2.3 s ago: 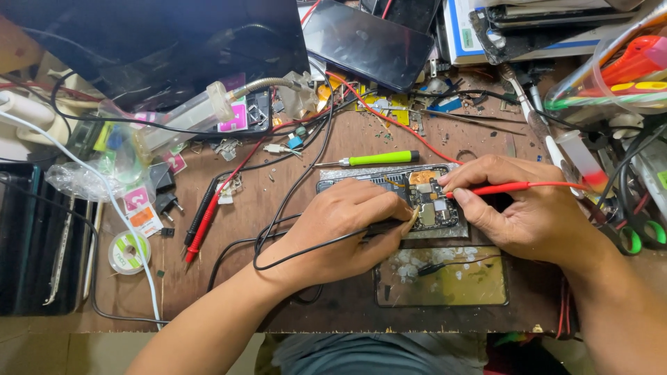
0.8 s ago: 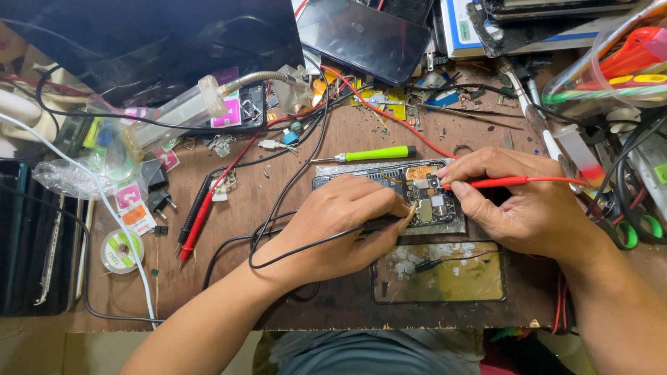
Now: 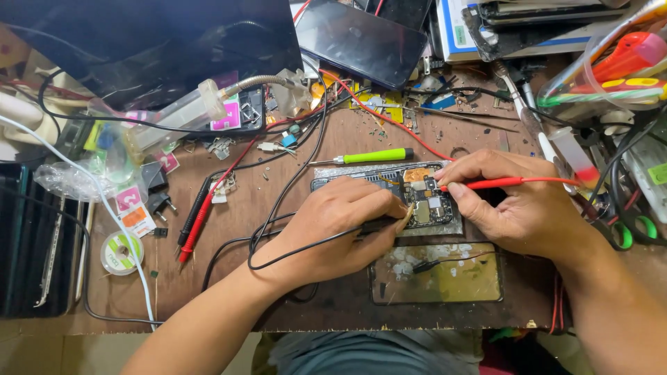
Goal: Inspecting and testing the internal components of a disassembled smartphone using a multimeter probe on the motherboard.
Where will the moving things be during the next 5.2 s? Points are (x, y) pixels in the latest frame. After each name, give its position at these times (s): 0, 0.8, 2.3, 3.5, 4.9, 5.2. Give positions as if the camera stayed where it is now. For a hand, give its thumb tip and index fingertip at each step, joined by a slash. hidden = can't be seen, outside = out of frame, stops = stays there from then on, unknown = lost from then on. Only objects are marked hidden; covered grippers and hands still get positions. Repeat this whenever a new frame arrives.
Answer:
red multimeter probe: (487, 183) (487, 183) (466, 189) stops
right hand: (454, 186)/(444, 182) (455, 186)/(445, 182) (436, 191)/(425, 177) (433, 194)/(421, 185) stops

